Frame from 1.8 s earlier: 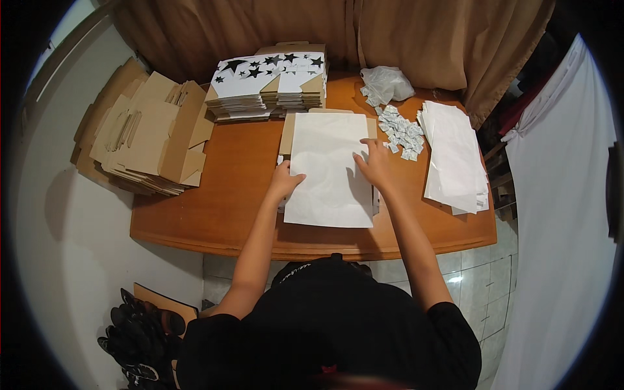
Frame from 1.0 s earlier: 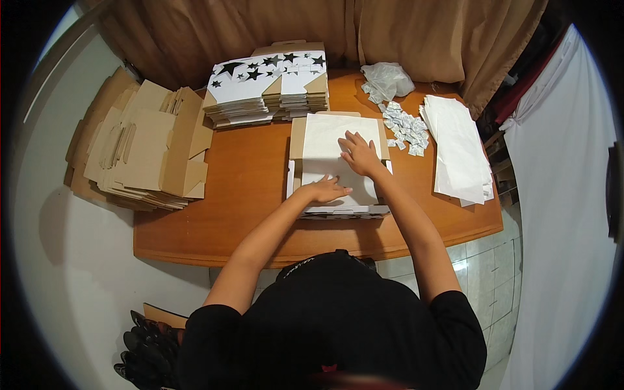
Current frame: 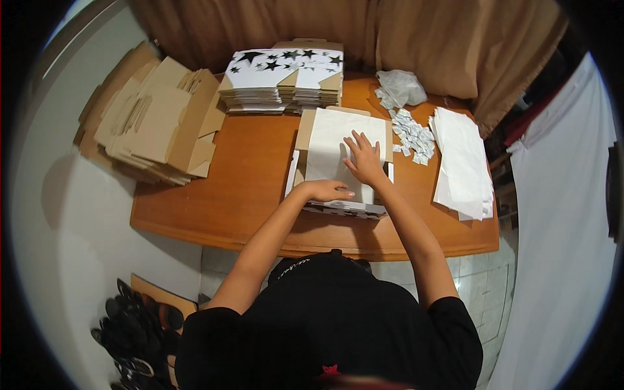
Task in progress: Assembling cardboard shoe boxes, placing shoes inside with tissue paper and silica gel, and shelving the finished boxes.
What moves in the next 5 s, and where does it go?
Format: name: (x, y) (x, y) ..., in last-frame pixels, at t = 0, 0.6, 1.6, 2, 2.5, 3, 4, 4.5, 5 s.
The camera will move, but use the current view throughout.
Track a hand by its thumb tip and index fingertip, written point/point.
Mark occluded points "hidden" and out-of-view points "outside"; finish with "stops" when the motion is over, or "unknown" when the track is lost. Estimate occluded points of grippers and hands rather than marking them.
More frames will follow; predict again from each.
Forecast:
black espadrille with tan sole: hidden (132, 365) (132, 365) (129, 360) (126, 375) (125, 382) (116, 378) outside outside
left hand: (353, 195)/(345, 187) (276, 269)/(271, 261) outside/(184, 385) outside outside (139, 389)/outside outside outside outside
right hand: (346, 161)/(346, 140) (292, 231)/(286, 225) (177, 363)/(170, 360) (153, 358)/(142, 343) (141, 370)/(136, 360) (134, 369)/(133, 366) (133, 370)/(128, 363) outside/(157, 387) outside

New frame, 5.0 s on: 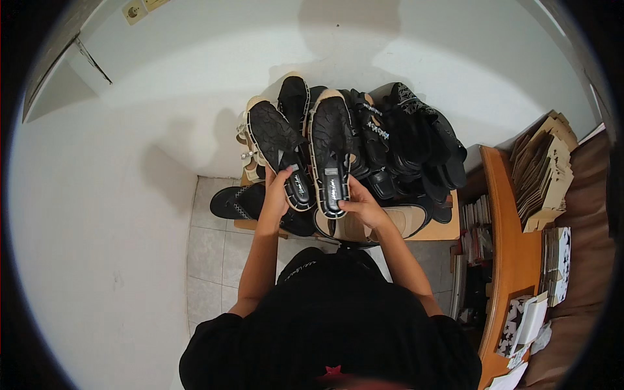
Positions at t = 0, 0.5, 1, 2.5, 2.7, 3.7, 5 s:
black espadrille with tan sole: (331, 152) (286, 160) (249, 170) (237, 148) (253, 144) (302, 144) (342, 153)
black espadrille with tan sole: (279, 151) (249, 154) (209, 170) (199, 147) (215, 139) (266, 128) (310, 129)
black espadrille with tan sole: (293, 99) (293, 99) (291, 107) (395, 109) (399, 100) (376, 113) (376, 113)
left hand: (291, 170)/(283, 150) (280, 184)/(269, 160) (252, 188)/(240, 172) (234, 162)/(236, 153) (249, 159)/(249, 147) (294, 158)/(291, 147) (329, 171)/(323, 151)
right hand: (336, 204)/(332, 175) (304, 214)/(300, 170) (290, 135)/(312, 113) (420, 119)/(410, 122) (425, 117)/(412, 116) (405, 154)/(423, 143) (428, 173)/(438, 166)

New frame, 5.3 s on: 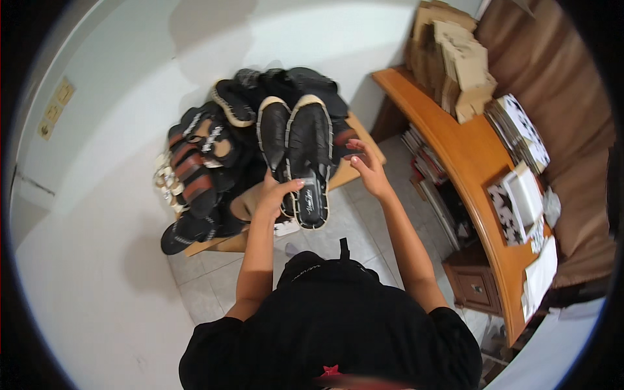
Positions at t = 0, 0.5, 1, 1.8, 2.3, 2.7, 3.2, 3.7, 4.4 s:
black espadrille with tan sole: (310, 159) (465, 229) (517, 226) (532, 255) (537, 216) (550, 199) (534, 185) (533, 185) (541, 197)
black espadrille with tan sole: (274, 141) (446, 201) (494, 177) (526, 188) (534, 195) (530, 172) (523, 169) (525, 170) (532, 194)
left hand: (304, 183)/(292, 159) (449, 207)/(448, 209) (489, 175)/(492, 187) (523, 190)/(523, 191) (530, 183)/(534, 200) (531, 190)/(532, 182) (527, 189)/(529, 186) (529, 191)/(528, 185) (517, 186)/(518, 172)
right hand: (351, 158)/(354, 142) (498, 218)/(494, 213) (526, 248)/(532, 248) (546, 247)/(546, 238) (553, 213)/(551, 204) (551, 223)/(549, 220) (534, 210)/(532, 209) (527, 205)/(530, 213) (534, 220)/(544, 212)

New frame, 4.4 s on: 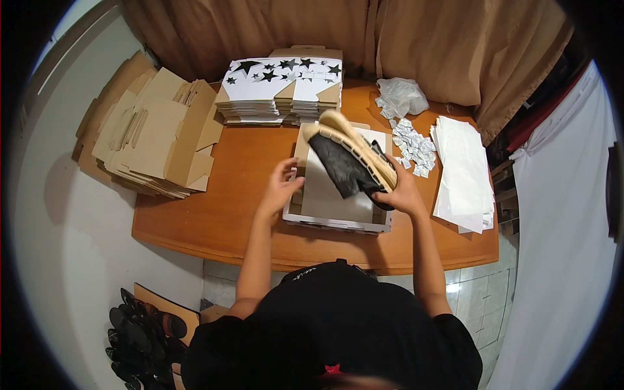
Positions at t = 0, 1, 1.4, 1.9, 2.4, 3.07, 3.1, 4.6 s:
white tissue paper sheet: (327, 190) (327, 190) (327, 190) (327, 190) (327, 190) (327, 190) (327, 190) (337, 156)
black espadrille with tan sole: (361, 148) (335, 183) (334, 182) (335, 186) (335, 185) (347, 190) stops
black espadrille with tan sole: (343, 163) (329, 202) (327, 202) (331, 202) (331, 203) (336, 203) stops
left hand: (309, 189)/(299, 161) (293, 204)/(287, 178) (293, 204)/(286, 175) (297, 204)/(287, 173) (301, 205)/(289, 172) (334, 215)/(341, 184) (333, 216)/(340, 184) (306, 163)/(307, 155)
right hand: (376, 195)/(387, 156) (367, 212)/(363, 178) (369, 214)/(362, 181) (367, 210)/(362, 183) (366, 200)/(362, 180) (362, 205)/(366, 182) (364, 200)/(367, 182) (411, 182)/(411, 179)

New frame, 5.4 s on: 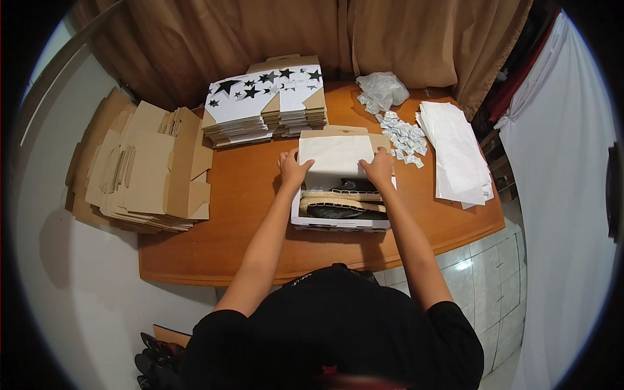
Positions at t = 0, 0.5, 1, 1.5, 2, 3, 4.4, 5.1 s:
white tissue paper sheet: (336, 159) (337, 158) (346, 171) (347, 196) (340, 197) (342, 196) (341, 196) (347, 206)
left hand: (312, 163)/(298, 149) (313, 159)/(297, 146) (315, 171)/(310, 160) (306, 197)/(312, 195) (308, 199)/(299, 177) (336, 228)/(336, 205) (345, 230)/(349, 219) (343, 224)/(338, 213)
right hand: (363, 162)/(378, 149) (363, 161)/(372, 161) (378, 172)/(380, 167) (388, 192)/(388, 186) (378, 197)/(387, 182) (385, 209)/(386, 203) (373, 174)/(379, 161) (391, 188)/(397, 178)

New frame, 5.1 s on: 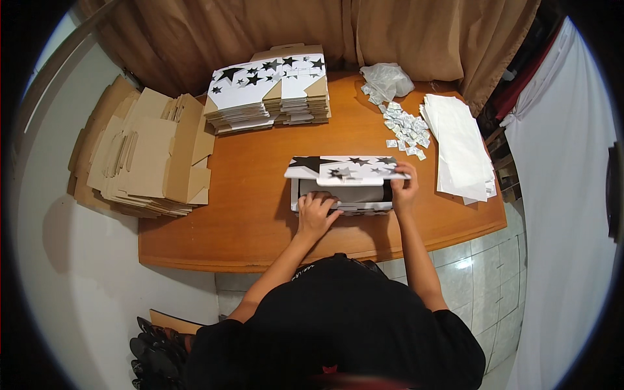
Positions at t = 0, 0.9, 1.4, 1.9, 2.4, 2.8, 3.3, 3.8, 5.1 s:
star-patterned shoe box: (346, 183) (344, 184) (343, 183) (343, 184) (344, 184) (345, 183) (345, 184) (345, 183) (298, 192)
left hand: (341, 213)/(337, 201) (316, 224)/(314, 209) (344, 227)/(337, 210) (335, 229)/(341, 215) (333, 225)/(340, 216) (338, 215)/(338, 212) (338, 214)/(340, 211) (339, 212)/(339, 209) (299, 228)/(289, 220)
right hand: (391, 178)/(398, 168) (367, 203)/(380, 190) (366, 202)/(379, 189) (366, 206)/(373, 195) (368, 209)/(370, 199) (357, 213)/(359, 210) (351, 213)/(353, 211) (352, 209)/(355, 206) (339, 234)/(325, 189)

